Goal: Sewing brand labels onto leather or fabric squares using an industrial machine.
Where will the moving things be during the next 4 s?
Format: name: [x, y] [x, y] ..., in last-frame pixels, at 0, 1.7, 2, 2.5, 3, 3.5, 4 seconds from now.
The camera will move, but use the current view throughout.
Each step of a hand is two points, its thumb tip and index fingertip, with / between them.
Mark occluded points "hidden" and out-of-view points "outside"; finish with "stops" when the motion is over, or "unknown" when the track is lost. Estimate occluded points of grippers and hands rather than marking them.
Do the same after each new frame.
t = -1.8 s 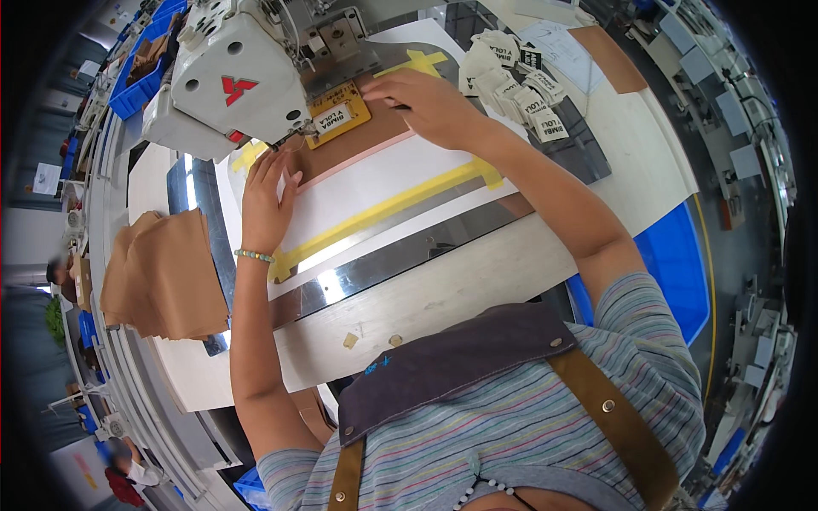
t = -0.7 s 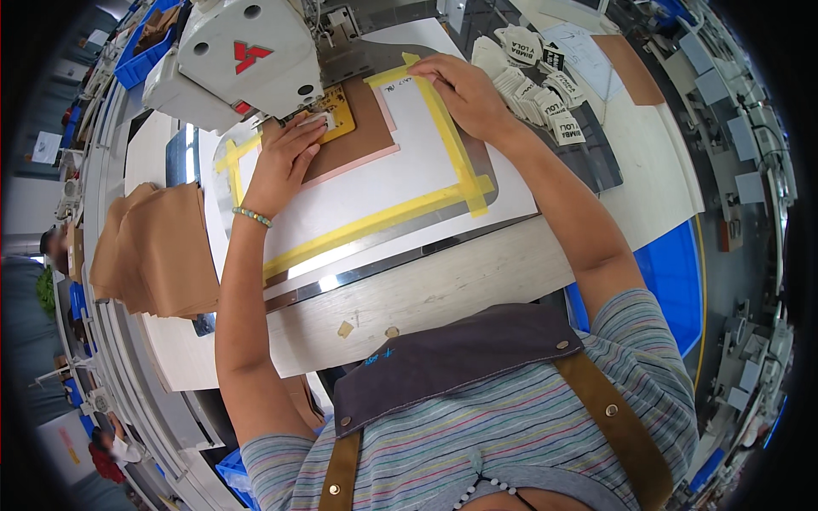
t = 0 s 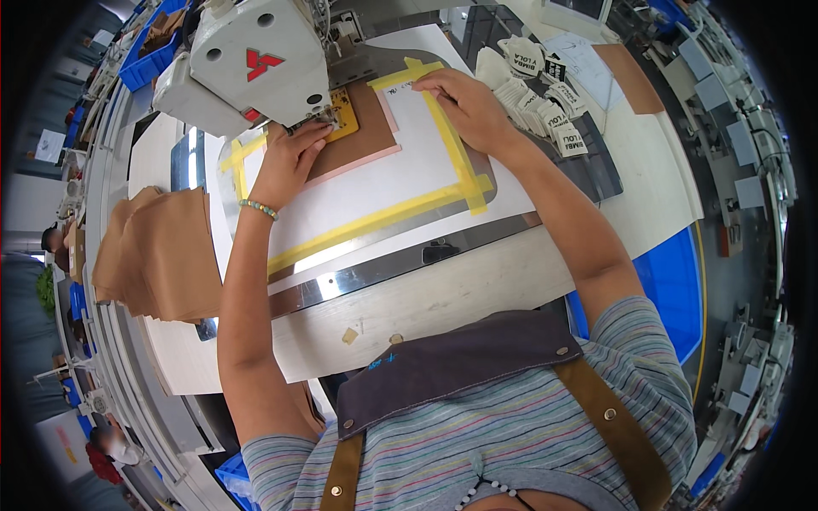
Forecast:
brown fabric square with white label: [348, 133] [349, 147] [327, 203] [280, 243] [191, 389] [288, 402] [284, 409]
black thread snips: [447, 97] [384, 160] [380, 234] [327, 164] [490, 99] [481, 113] [485, 117]
left hand: [317, 144]/[326, 131] [292, 153]/[299, 143] [300, 217]/[292, 188] [253, 253]/[230, 227] [195, 412]/[171, 422] [302, 416]/[285, 422] [226, 292]/[218, 284]
right hand: [435, 93]/[419, 86] [385, 155]/[376, 151] [373, 242]/[371, 229] [331, 171]/[334, 163] [470, 104]/[467, 93] [465, 121]/[458, 110] [467, 127]/[458, 115]

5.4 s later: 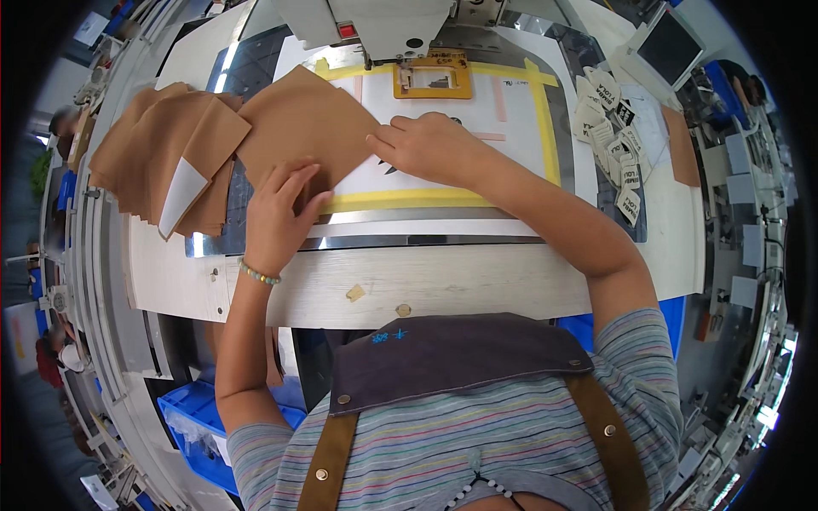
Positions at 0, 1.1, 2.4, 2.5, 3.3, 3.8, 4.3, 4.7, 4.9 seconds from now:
brown fabric square: [307, 130] [337, 113] [433, 101] stops
white brand label: [629, 204] [629, 204] [629, 204] [629, 204] [629, 204] [629, 204] [629, 204] [629, 205] [609, 186]
black thread snips: [387, 166] [412, 150] [509, 180] [509, 181] [507, 175] [506, 176] [513, 166] [658, 211] [632, 200]
left hand: [312, 188]/[314, 162] [312, 201]/[321, 176] [355, 160]/[368, 125] [363, 163]/[377, 125] [364, 165]/[375, 128] [361, 165]/[371, 131] [353, 160]/[368, 131] stops
right hand: [404, 149]/[382, 140] [427, 136]/[418, 132] [510, 172]/[494, 141] [509, 171]/[494, 141] [495, 167]/[499, 130] [492, 168]/[496, 132] [509, 157]/[511, 130] [644, 204]/[650, 195] [614, 194]/[623, 192]

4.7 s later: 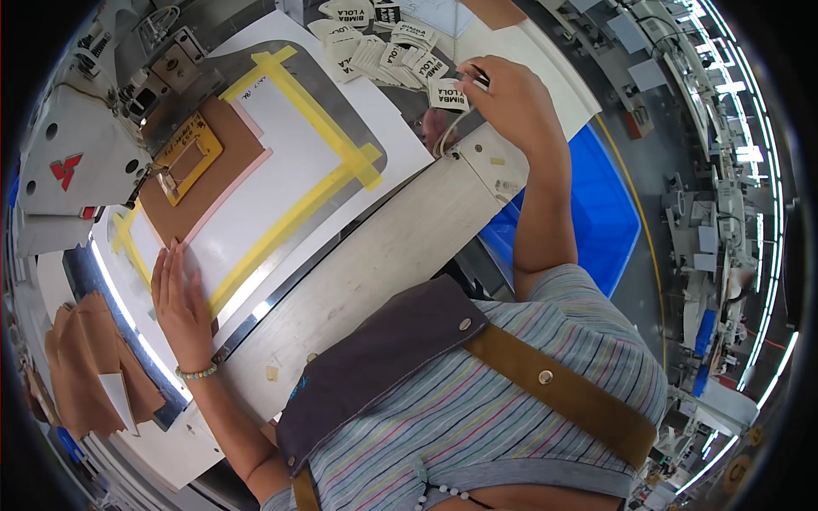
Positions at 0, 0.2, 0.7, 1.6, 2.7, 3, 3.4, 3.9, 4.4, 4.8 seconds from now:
white brand label: [447, 95] [421, 92] [369, 65] [192, 163] [178, 167] [174, 169] [165, 180] [151, 188] stops
black thread snips: [479, 78] [451, 87] [401, 45] [201, 116] [193, 126] hidden hidden hidden hidden hidden
left hand: [189, 274]/[180, 244] [190, 272]/[182, 243] [186, 277]/[175, 247] [182, 223]/[172, 203] [201, 203]/[183, 176] [196, 203]/[180, 178] [192, 209]/[181, 184] [186, 212]/[167, 181] [189, 213]/[171, 185] [180, 207]/[163, 180]
right hand: [457, 84]/[460, 69] [427, 97]/[437, 86] [375, 57]/[384, 49] [193, 143]/[197, 138] [194, 143]/[195, 136] [236, 135]/[211, 150] [221, 159]/[192, 171] [214, 158]/[192, 168] [216, 154]/[191, 167] [209, 143]/[185, 153]

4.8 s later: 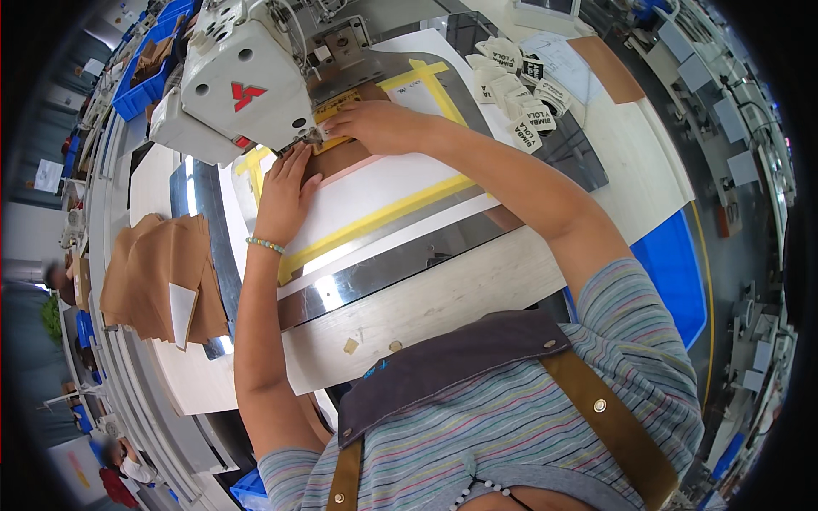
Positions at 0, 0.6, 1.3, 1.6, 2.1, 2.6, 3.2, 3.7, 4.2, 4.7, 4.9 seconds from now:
brown fabric square: [339, 147] [339, 147] [339, 147] [339, 147] [339, 147] [339, 147] [339, 147] [336, 154] [325, 188] [268, 268] [266, 264]
white brand label: [327, 130] [327, 130] [327, 130] [327, 130] [327, 130] [327, 130] [327, 130] [335, 144] [325, 200] [259, 266] [256, 261]
left hand: [316, 177]/[307, 148] [316, 176]/[312, 150] [317, 181]/[316, 156] [316, 179]/[317, 158] [317, 173]/[319, 153] [296, 164]/[296, 152] [289, 179]/[280, 166] [301, 166]/[289, 155] [281, 204]/[286, 189] [252, 305]/[249, 287] [248, 300]/[245, 284]
right hand: [358, 132]/[332, 133] [429, 101]/[401, 89] [423, 105]/[401, 92] [418, 108]/[401, 95] [428, 103]/[402, 95] [427, 108]/[405, 98] [401, 128]/[380, 120] [388, 159]/[398, 136] [379, 224]/[378, 214] [318, 191]/[315, 175] [315, 195]/[322, 182]

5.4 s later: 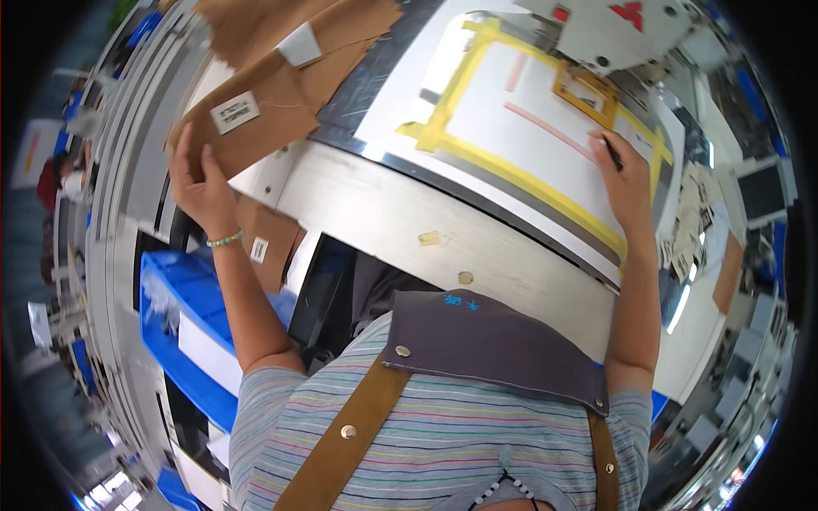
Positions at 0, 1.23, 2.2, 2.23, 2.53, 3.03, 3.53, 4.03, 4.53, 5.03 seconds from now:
brown fabric square: [243, 118] [288, 261] [288, 261] [288, 261] [288, 261] [288, 261] [288, 261] hidden hidden hidden
brown fabric square: hidden [305, 47] [447, 64] [451, 64] [471, 67] [569, 103] [570, 110] stops
white brand label: [235, 112] [255, 249] hidden hidden hidden hidden hidden hidden hidden hidden
black thread snips: [612, 152] [596, 157] [504, 126] [506, 124] [517, 132] [594, 172] [592, 180] [603, 212] stops
left hand: [207, 151]/[192, 133] [302, 34]/[309, 26] [376, 82]/[375, 66] [374, 88]/[365, 67] [402, 103]/[413, 94] [513, 87]/[531, 85] [492, 126]/[519, 112] [493, 128]/[521, 101] [495, 127]/[511, 105] [492, 127]/[520, 100]
right hand: [589, 143]/[591, 137] [577, 152]/[579, 142] [524, 129]/[518, 114] [527, 127]/[521, 113] [539, 130]/[533, 121] [608, 177]/[606, 168] [607, 183]/[604, 167] [606, 203]/[606, 174] [601, 203]/[605, 172] [598, 197]/[606, 168]

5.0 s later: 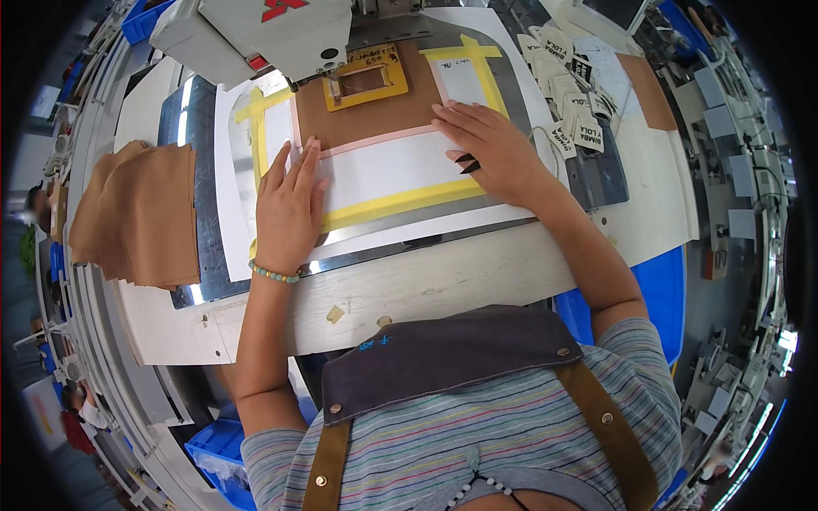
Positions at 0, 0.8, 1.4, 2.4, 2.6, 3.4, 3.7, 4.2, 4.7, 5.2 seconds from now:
white brand label: [561, 141] [561, 141] [565, 140] [366, 143] [369, 97] [365, 83] [355, 87] [365, 78] stops
black thread snips: [468, 164] [461, 168] [588, 142] [418, 107] [399, 60] [401, 106] [384, 109] [384, 110] [379, 108] [373, 91]
left hand: [317, 182]/[317, 142] [305, 185]/[314, 147] [307, 183]/[311, 150] [343, 152]/[363, 149] [322, 134]/[325, 116] [345, 123]/[349, 95] [342, 126]/[345, 97] [303, 149]/[305, 122] [306, 149]/[311, 123] [299, 151]/[306, 124]
right hand: [453, 154]/[439, 123] [457, 160]/[439, 131] [577, 146]/[583, 124] [385, 130]/[386, 125] [377, 79]/[381, 79] [406, 95]/[385, 93] [395, 98]/[362, 95] [386, 97]/[357, 94] [384, 96]/[356, 96] [380, 84]/[356, 80]

